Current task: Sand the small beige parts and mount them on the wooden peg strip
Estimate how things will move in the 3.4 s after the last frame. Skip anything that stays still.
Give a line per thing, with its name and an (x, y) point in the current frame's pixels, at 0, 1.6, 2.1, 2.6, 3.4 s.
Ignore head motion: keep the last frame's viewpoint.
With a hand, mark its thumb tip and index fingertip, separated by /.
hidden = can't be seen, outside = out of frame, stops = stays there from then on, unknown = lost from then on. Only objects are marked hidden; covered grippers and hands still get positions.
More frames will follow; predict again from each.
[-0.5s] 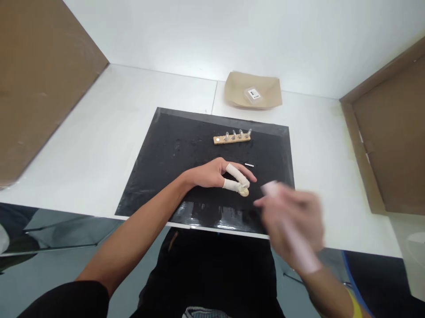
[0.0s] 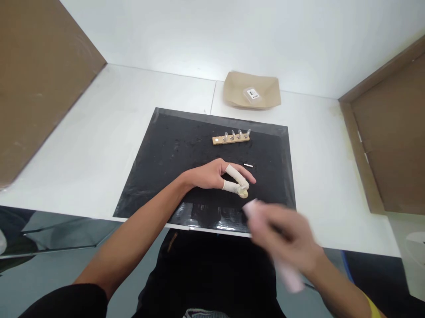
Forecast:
pink sanding stick: (272, 246) (327, 214) (309, 221) (293, 228) (292, 219)
right hand: (275, 207)/(273, 202) (280, 190)/(277, 184) unknown

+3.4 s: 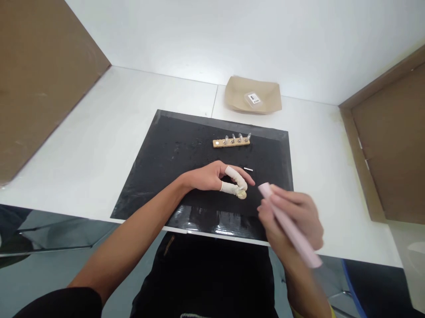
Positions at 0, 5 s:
pink sanding stick: (290, 225) (260, 240)
right hand: (257, 205)/(261, 201) (256, 208)/(255, 208)

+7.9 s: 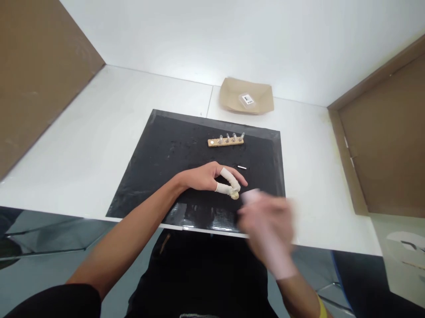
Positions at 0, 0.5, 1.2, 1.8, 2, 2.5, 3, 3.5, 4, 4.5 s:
pink sanding stick: (268, 233) (263, 228) (259, 224) (256, 223) (259, 224) (280, 204) (277, 175) (283, 163) (275, 151) (275, 151)
small nail tip on a metal peg: (234, 191) (235, 191) (210, 141) stops
left hand: (235, 196)/(239, 196) (235, 194)/(239, 195) (207, 141)/(210, 140) (210, 144)/(211, 139) (203, 153)/(200, 138) (176, 168)/(219, 158) (221, 212)/(234, 176) (214, 173)/(212, 150) (207, 143)/(210, 142) (211, 145)/(211, 136)

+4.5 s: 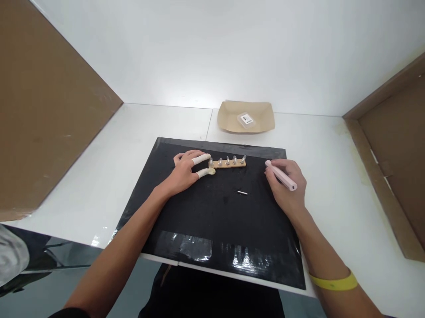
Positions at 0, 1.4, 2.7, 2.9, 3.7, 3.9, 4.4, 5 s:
small nail tip on a metal peg: (220, 161) (220, 161) (220, 161) (220, 161) (220, 161) (219, 164) (221, 164) (217, 174)
left hand: (211, 169)/(212, 159) (214, 169)/(212, 152) (217, 175)/(213, 154) (215, 174)/(213, 154) (221, 172)/(222, 160) (219, 170)/(221, 163) (219, 168)/(221, 166) (216, 175)/(219, 175)
right hand: (269, 169)/(271, 164) (270, 171)/(272, 166) (270, 172)/(271, 160) (269, 171)/(269, 160) (265, 172)/(261, 164) stops

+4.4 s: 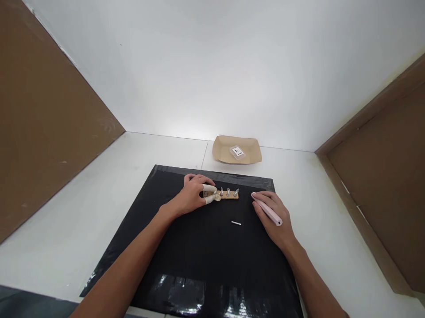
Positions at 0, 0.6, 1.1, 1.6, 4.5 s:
pink sanding stick: (267, 208) (266, 210) (267, 212) (266, 211) outside
small nail tip on a metal peg: (215, 193) (212, 204) (215, 224) (216, 225) (233, 214)
left hand: (213, 197)/(215, 195) (211, 205)/(213, 205) (212, 225)/(216, 222) (214, 226)/(217, 223) (232, 215)/(236, 214)
right hand: (256, 202)/(252, 195) (256, 203)/(252, 196) (254, 206)/(252, 198) (253, 206)/(250, 199) (262, 301)/outside

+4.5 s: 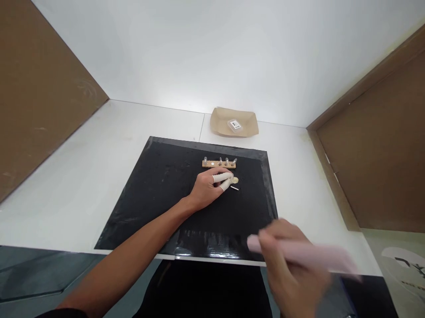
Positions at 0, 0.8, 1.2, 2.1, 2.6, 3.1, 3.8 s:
pink sanding stick: (302, 254) (239, 187) (249, 187) (264, 209) (262, 214) (263, 226) (264, 252)
small nail tip on a metal peg: (232, 178) (227, 170) (229, 174) (237, 188) (236, 185) (238, 195) (238, 197)
left hand: (230, 180)/(234, 179) (226, 172)/(227, 170) (227, 175)/(229, 173) (233, 190)/(237, 190) (233, 186)/(236, 186) (238, 198)/(240, 198) (239, 201)/(240, 201)
right hand: (258, 231)/(264, 249) (240, 189)/(239, 194) (245, 189)/(249, 198) (253, 200)/(246, 197) (245, 210)/(246, 203) (248, 211)/(252, 206) (244, 232)/(243, 234)

